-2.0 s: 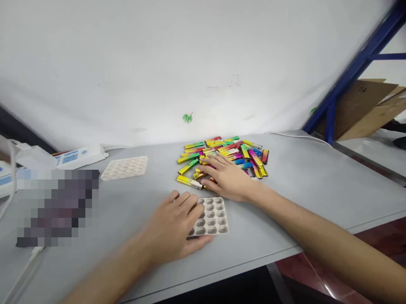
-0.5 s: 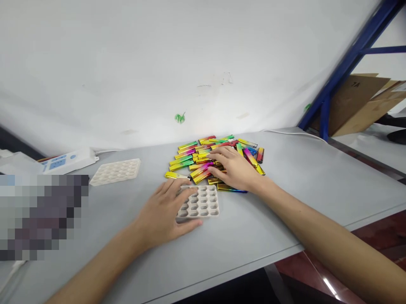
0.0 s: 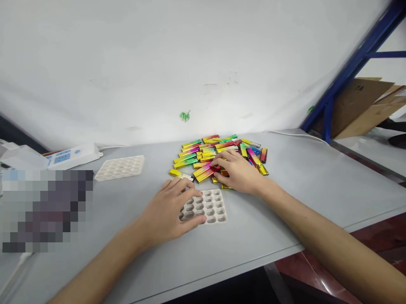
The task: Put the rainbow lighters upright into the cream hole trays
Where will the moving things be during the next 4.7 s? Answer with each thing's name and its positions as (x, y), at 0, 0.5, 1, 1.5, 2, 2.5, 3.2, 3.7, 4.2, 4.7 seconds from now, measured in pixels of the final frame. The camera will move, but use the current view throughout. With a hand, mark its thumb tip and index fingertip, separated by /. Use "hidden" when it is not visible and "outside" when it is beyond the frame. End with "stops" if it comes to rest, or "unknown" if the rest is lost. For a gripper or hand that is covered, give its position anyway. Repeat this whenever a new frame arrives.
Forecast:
cream hole tray: (203, 208) (199, 198) (199, 197) (200, 202) (201, 202) (200, 203) (202, 207) (204, 210) (198, 212) (199, 210)
red and gold lighter: hidden hidden (225, 164) (230, 160) (245, 157) (242, 157) (207, 172) (172, 191) stops
silver and gold lighter: (181, 175) (181, 175) (181, 175) (181, 175) (181, 175) (181, 175) (181, 175) (181, 175) (183, 177) (206, 178)
left hand: (202, 216)/(201, 198) (196, 199)/(195, 192) (196, 200)/(195, 192) (195, 204)/(195, 196) (193, 203)/(195, 196) (194, 203)/(195, 196) (194, 236)/(188, 199) (193, 243)/(190, 194) (186, 245)/(178, 205) (188, 240)/(179, 203)
right hand: (215, 173)/(210, 167) (216, 172)/(213, 170) (225, 146)/(226, 157) (224, 146)/(222, 154) (240, 138)/(247, 162) (236, 139)/(246, 164) (209, 167)/(214, 172) (176, 191)/(180, 186) (192, 186)/(196, 180) (200, 159)/(202, 161)

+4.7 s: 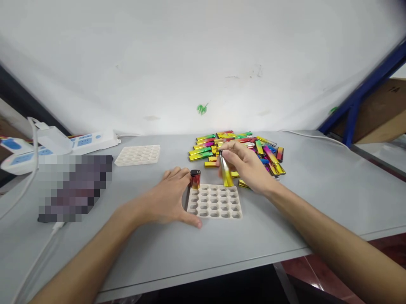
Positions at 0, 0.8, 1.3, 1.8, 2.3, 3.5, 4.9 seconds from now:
silver and gold lighter: (225, 170) (234, 159) (240, 156) (238, 156) (221, 166) (202, 183) (202, 183)
magenta and gold lighter: (213, 165) (213, 165) (213, 165) (213, 165) (213, 165) (220, 160) (235, 161)
left hand: (205, 228)/(194, 193) (204, 219)/(194, 192) (205, 222)/(194, 191) (204, 219)/(195, 191) (200, 185)/(195, 189) (206, 191)/(200, 189) (204, 191)/(193, 194)
right hand: (222, 150)/(222, 154) (227, 141)/(227, 157) (234, 142)/(244, 164) (232, 142)/(242, 166) (218, 153)/(219, 166) (219, 161)/(223, 159) (229, 147)/(240, 168)

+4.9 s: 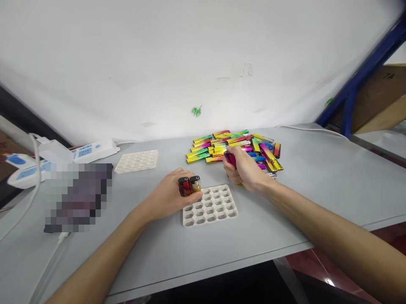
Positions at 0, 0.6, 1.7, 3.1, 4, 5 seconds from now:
magenta and gold lighter: (232, 160) (209, 178) (208, 183) (205, 181) stops
red and gold lighter: hidden hidden hidden (224, 160) (238, 153) (219, 164)
right hand: (224, 147)/(236, 167) (206, 171)/(208, 168) (204, 188)/(208, 182) (222, 144)/(225, 154) (230, 140)/(240, 159) (214, 155)/(216, 166)

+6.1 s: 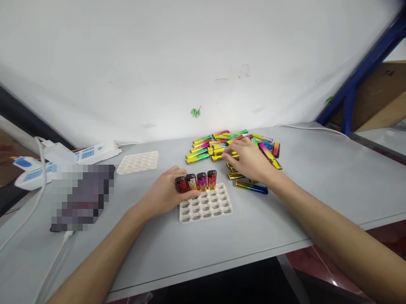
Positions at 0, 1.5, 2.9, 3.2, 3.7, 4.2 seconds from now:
cream hole tray: (205, 203) (200, 198) (200, 198) (200, 198) (200, 198) (198, 193)
silver and gold lighter: hidden (221, 158) (234, 152) (233, 155) (226, 159) (213, 169)
left hand: (201, 191)/(186, 192) (196, 187)/(179, 186) (195, 187)/(180, 187) (195, 187)/(179, 187) (195, 186)/(179, 187) (193, 182)/(179, 184)
right hand: (222, 155)/(224, 159) (220, 151)/(222, 151) (230, 140)/(240, 158) (229, 135)/(239, 160) (221, 144)/(219, 163) (211, 167)/(212, 163)

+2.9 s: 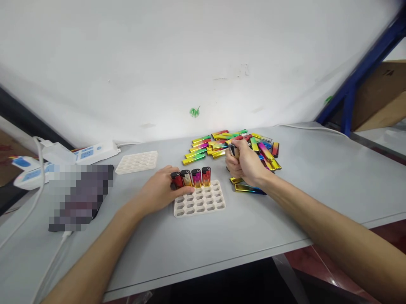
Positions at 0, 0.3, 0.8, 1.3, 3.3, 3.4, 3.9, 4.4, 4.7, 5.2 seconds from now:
silver and gold lighter: (233, 152) (232, 154) (225, 159) (212, 168) (217, 169) stops
blue and gold lighter: hidden hidden hidden hidden (232, 144) (236, 151) (241, 150) (241, 150) (223, 161) (196, 181)
left hand: (194, 187)/(179, 186) (194, 187)/(179, 187) (194, 186)/(179, 186) (192, 181)/(178, 184) (185, 184)/(175, 184) (186, 183)/(176, 184) (188, 183)/(178, 185) (188, 186)/(181, 185) (187, 186)/(183, 189) (186, 191)/(186, 191)
right hand: (229, 140)/(239, 158) (228, 135)/(239, 159) (220, 144)/(218, 163) (210, 167)/(211, 163) (226, 141)/(228, 153) (233, 134)/(236, 157) (240, 129)/(246, 155) (239, 132)/(240, 156) (217, 157)/(232, 164) (193, 186)/(197, 178)

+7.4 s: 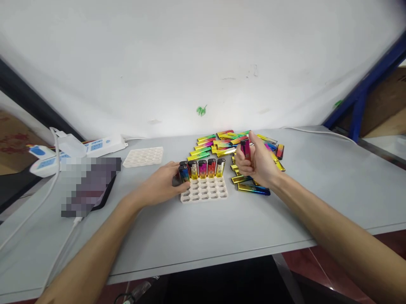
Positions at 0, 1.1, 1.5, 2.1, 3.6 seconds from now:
magenta and gold lighter: (246, 149) (270, 139) (279, 134) (255, 151) (196, 177)
left hand: (191, 183)/(187, 181) (190, 183)/(187, 180) (190, 182)/(187, 181) (189, 182)/(186, 182) (199, 186)/(194, 180)
right hand: (241, 138)/(244, 157) (272, 119)/(270, 146) (289, 110)/(280, 142) (253, 136)/(260, 160) (200, 175)/(195, 166)

